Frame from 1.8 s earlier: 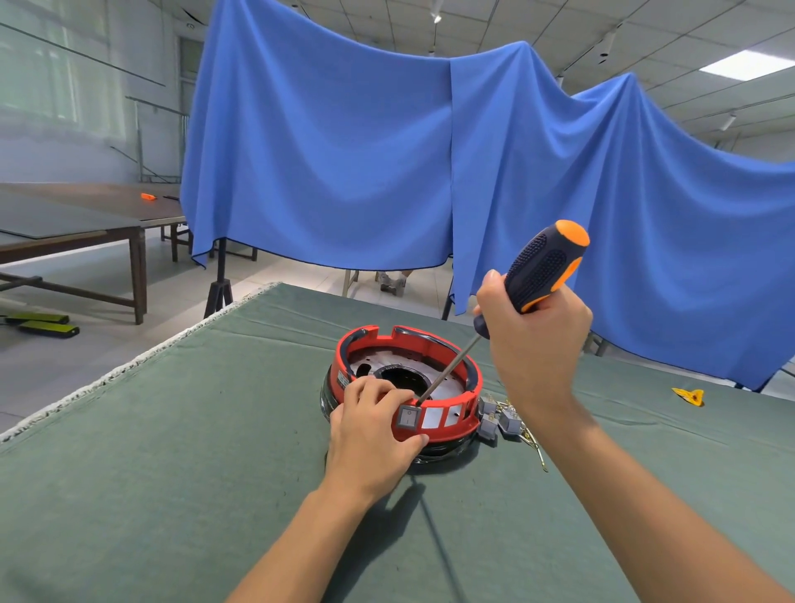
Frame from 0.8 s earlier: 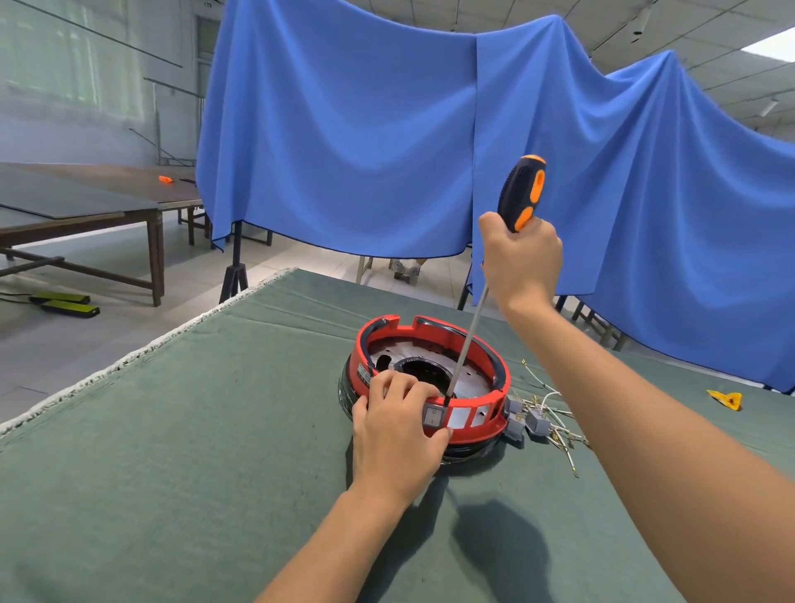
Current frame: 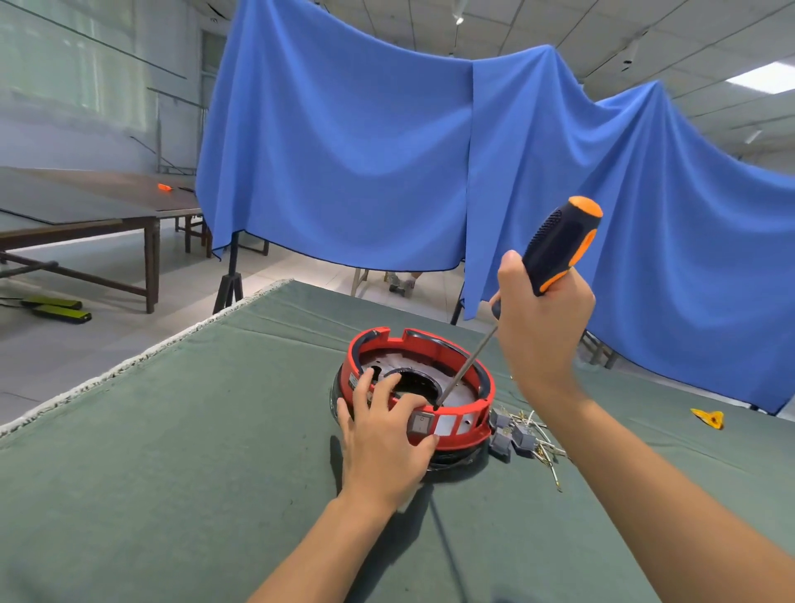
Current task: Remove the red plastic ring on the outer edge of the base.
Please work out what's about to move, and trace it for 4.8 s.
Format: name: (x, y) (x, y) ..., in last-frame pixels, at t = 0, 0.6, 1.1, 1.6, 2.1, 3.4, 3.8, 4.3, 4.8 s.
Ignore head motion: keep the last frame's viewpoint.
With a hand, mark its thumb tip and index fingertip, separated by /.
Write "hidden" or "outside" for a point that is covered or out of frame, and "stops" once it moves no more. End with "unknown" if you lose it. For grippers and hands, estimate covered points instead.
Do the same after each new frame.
black and orange screwdriver: (522, 286) (525, 292) (525, 292) (515, 298) (457, 273) (499, 273) (469, 267) (419, 274) (505, 272)
right hand: (507, 257)/(518, 293) (511, 259)/(520, 301) (509, 259)/(517, 298) (493, 263)/(500, 301) (441, 243)/(466, 264) (488, 250)/(504, 279) (457, 237)/(477, 261) (403, 248)/(419, 263) (501, 235)/(502, 266)

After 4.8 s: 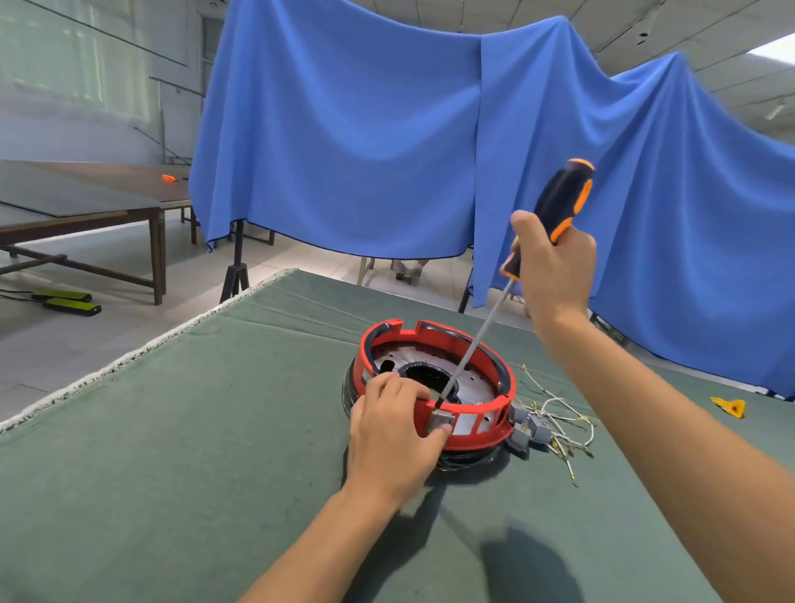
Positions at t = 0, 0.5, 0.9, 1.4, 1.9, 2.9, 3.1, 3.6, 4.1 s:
black and orange screwdriver: (522, 257) (625, 419) (617, 449) (609, 460) (575, 436) (575, 442) (567, 419) (567, 417) (593, 438)
left hand: (448, 422)/(432, 396) (430, 432)/(430, 393) (445, 438)/(437, 391) (453, 447)/(436, 398) stops
right hand: (517, 218)/(518, 251) (671, 386)/(634, 409) (664, 430)/(633, 443) (645, 448)/(620, 457) (599, 425)/(577, 427) (606, 431)/(584, 432) (598, 405)/(576, 409) (589, 396)/(569, 404) (627, 421)/(602, 431)

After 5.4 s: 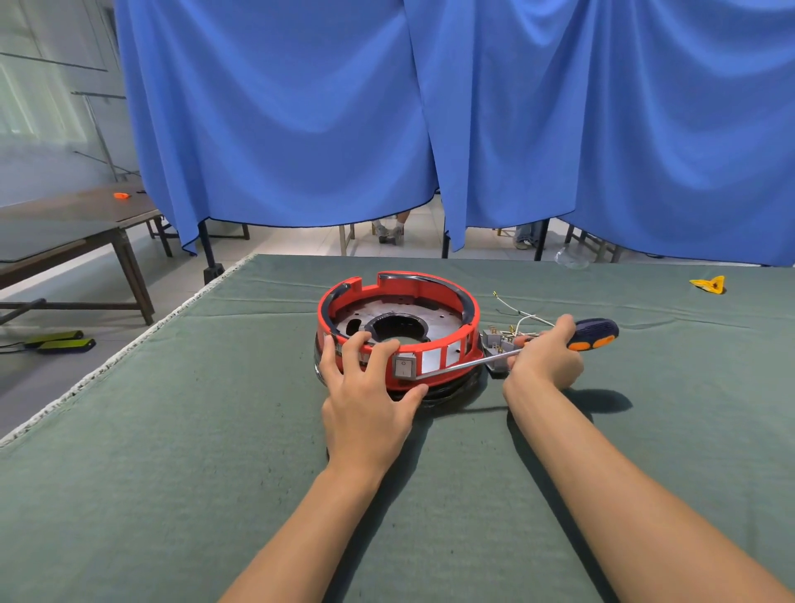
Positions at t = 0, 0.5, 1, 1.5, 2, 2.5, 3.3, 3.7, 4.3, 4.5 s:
black and orange screwdriver: (537, 346) (539, 339) (552, 335) (554, 359) (574, 345) (616, 307) (510, 377) (557, 357) (552, 360) (551, 361)
small gray square plastic block: (405, 366) (405, 366) (405, 366) (409, 366) (411, 369) (413, 367) (459, 357) hidden hidden hidden
left hand: (422, 384)/(397, 343) (422, 383)/(397, 342) (421, 380)/(395, 338) (413, 386)/(404, 345) (412, 391)/(409, 353) (427, 375)/(409, 347) (464, 389)/(454, 345) (396, 385)/(392, 337) (412, 389)/(398, 327) (411, 391)/(393, 333)
right hand: (563, 321)/(534, 333) (563, 314)/(539, 327) (579, 300)/(555, 328) (566, 336)/(555, 350) (584, 304)/(557, 326) (609, 288)/(620, 291) (450, 375)/(477, 364) (540, 370)/(536, 350) (526, 366)/(537, 351) (522, 362)/(535, 351)

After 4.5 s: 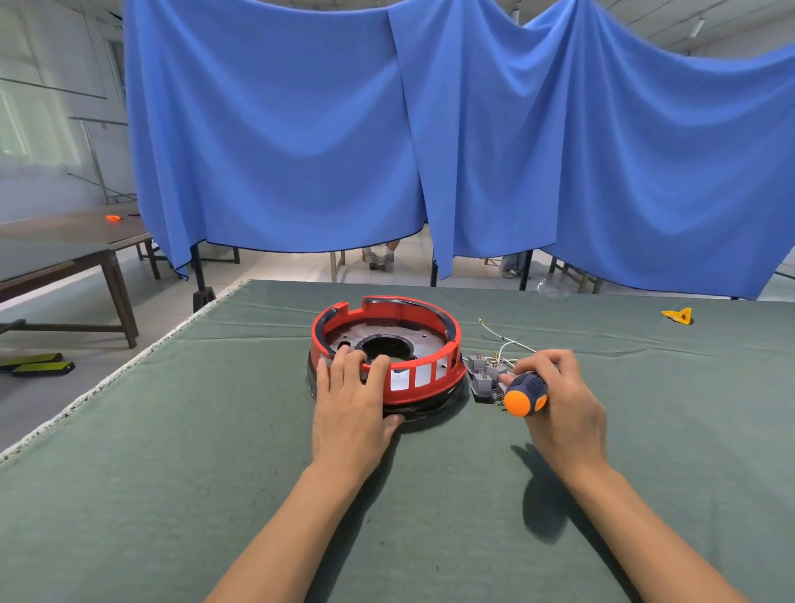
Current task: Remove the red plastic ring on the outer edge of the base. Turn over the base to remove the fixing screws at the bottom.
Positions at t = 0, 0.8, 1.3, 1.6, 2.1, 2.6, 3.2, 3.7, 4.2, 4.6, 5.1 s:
black and orange screwdriver: (530, 385) (551, 383) (544, 375) (498, 363) (465, 322) (460, 313) (426, 289) (424, 291) (394, 271) (361, 246) (344, 247)
round metal base with red plastic ring: (386, 358) (383, 348) (393, 374) (391, 358) (397, 375) (431, 403) (433, 406) (432, 407) (430, 410) (435, 415) (423, 413)
left hand: (399, 413)/(384, 358) (294, 339)/(325, 342) (332, 344)/(323, 365) (328, 365)/(312, 359) (314, 348)/(330, 355) (332, 359)/(335, 381) (337, 364)/(342, 381) (338, 366)/(335, 383) (336, 367)/(327, 388) (336, 373)/(315, 393) (324, 391)/(305, 391)
right hand: (504, 386)/(515, 375) (517, 374)/(531, 374) (519, 360)/(520, 360) (463, 342)/(465, 338) (466, 283)/(461, 316) (454, 275)/(446, 307) (418, 258)/(409, 289) (414, 262)/(407, 290) (383, 251)/(387, 277) (340, 230)/(345, 246) (326, 234)/(332, 242)

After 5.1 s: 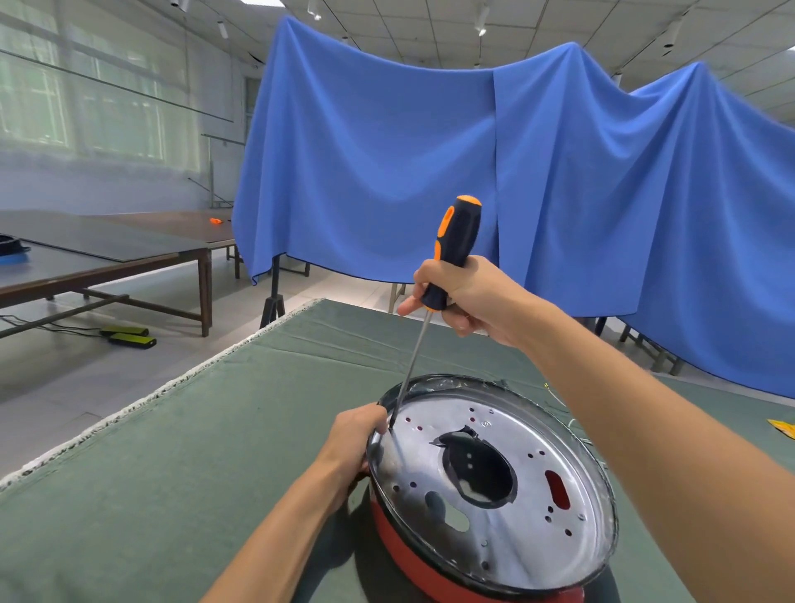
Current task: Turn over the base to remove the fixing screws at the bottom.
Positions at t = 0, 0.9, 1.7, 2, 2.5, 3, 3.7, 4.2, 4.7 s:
black and orange screwdriver: (436, 296) (451, 308) (448, 297) (440, 297) (444, 296) (447, 301) (455, 303) (447, 301) (446, 303)
round metal base with red plastic ring: (488, 482) (479, 482) (475, 462) (474, 462) (476, 468) (479, 480) stops
left hand: (388, 432)/(371, 428) (382, 423)/(409, 410) (386, 402)/(395, 405) (383, 403)/(390, 406) (394, 405)/(399, 412) (403, 393)/(428, 380) (396, 408)/(424, 395) stops
right hand: (422, 282)/(426, 290) (461, 246)/(483, 253) (430, 240)/(469, 247) (439, 246)/(442, 246) (447, 248)/(444, 244) (442, 255)/(447, 254) (460, 243)/(460, 256) (433, 250)/(445, 243) (428, 228)/(446, 246)

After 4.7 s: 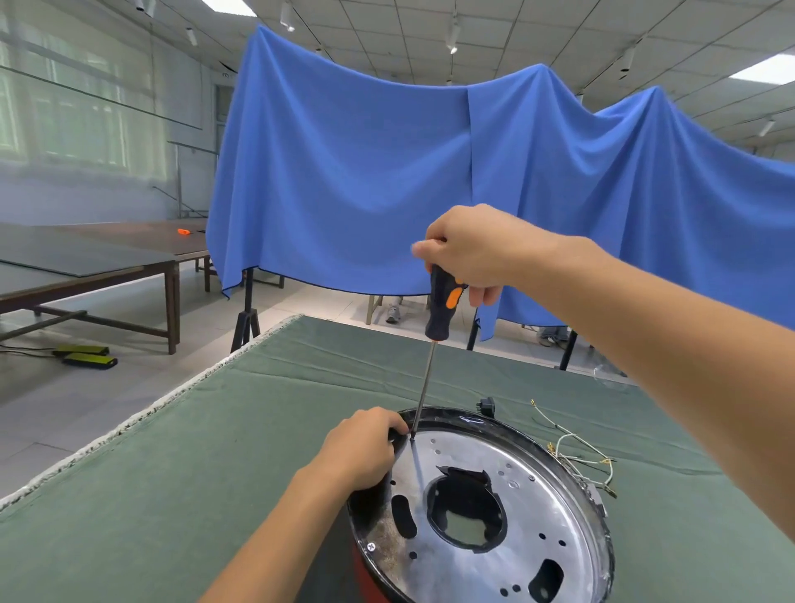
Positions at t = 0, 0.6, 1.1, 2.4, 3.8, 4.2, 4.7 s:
black and orange screwdriver: (437, 327) (441, 324) (444, 326) (447, 325) (468, 309) (494, 309) (498, 340)
left hand: (388, 435)/(409, 424) (387, 433)/(408, 424) (385, 435)/(408, 424) (396, 435)/(410, 422) (405, 431)/(410, 428) (417, 436)/(422, 431) (408, 431)/(419, 437)
right hand: (418, 250)/(436, 268) (418, 265)/(436, 268) (439, 262)/(436, 262) (432, 254)/(453, 264) (470, 231)/(481, 222) (513, 236)/(518, 232) (518, 304)/(550, 312)

